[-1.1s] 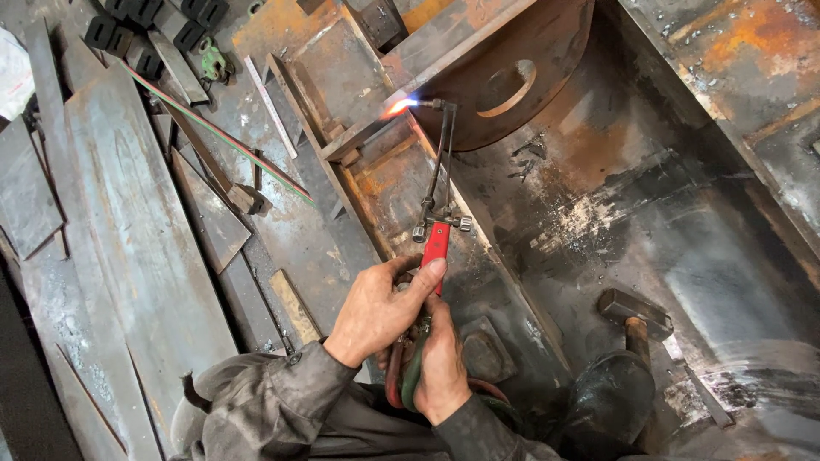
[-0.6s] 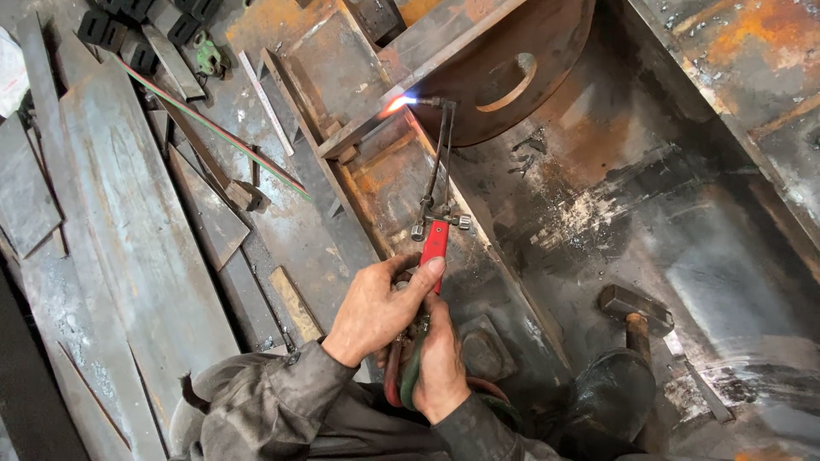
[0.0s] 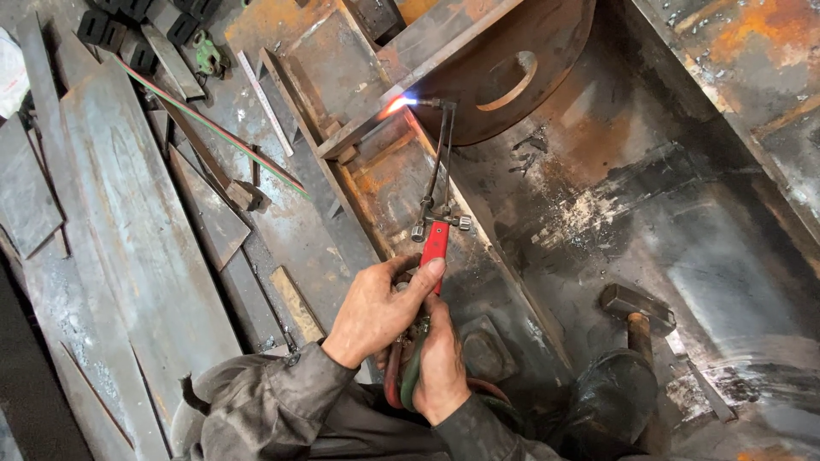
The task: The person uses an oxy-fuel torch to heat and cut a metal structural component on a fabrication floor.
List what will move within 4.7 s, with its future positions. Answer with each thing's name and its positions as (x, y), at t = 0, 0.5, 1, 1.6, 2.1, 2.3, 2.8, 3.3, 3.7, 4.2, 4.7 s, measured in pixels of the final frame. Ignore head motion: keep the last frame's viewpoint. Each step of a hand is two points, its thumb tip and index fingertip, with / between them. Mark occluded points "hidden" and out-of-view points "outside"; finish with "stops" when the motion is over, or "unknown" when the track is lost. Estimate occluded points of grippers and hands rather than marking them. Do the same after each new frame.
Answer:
left hand: (438, 266)/(418, 261) (439, 265)/(421, 259) (436, 264)/(419, 257) (424, 265)/(412, 255) (408, 265)/(393, 265) (419, 269)/(404, 264) (428, 272)/(410, 265) (430, 275)/(408, 268) (435, 278)/(410, 271) (442, 281)/(412, 275) (444, 285)/(414, 277)
right hand: (436, 293)/(394, 304) (437, 292)/(397, 304) (437, 289)/(398, 301) (423, 288)/(390, 294) (414, 287)/(374, 294) (417, 295)/(384, 300) (428, 296)/(387, 310) stops

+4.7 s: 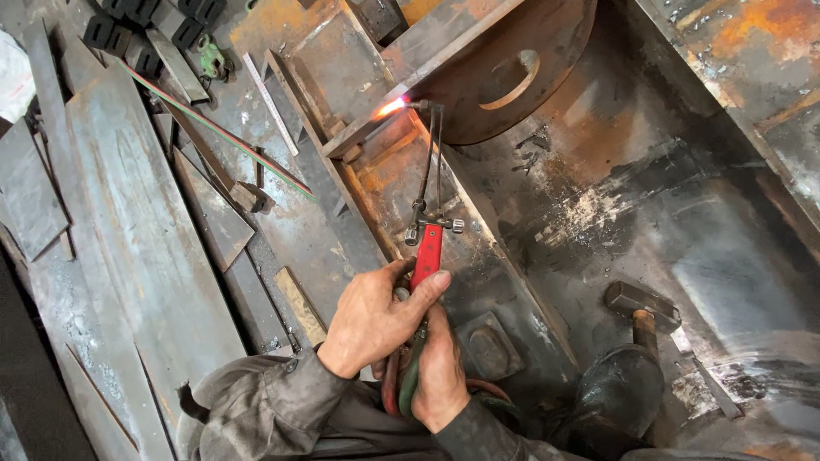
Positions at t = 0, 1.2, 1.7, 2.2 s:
red-handled oxy-fuel cutting torch: (433, 225) (454, 187) (487, 188) (525, 190)
left hand: (445, 282)/(415, 273) (428, 206)/(415, 214) unknown

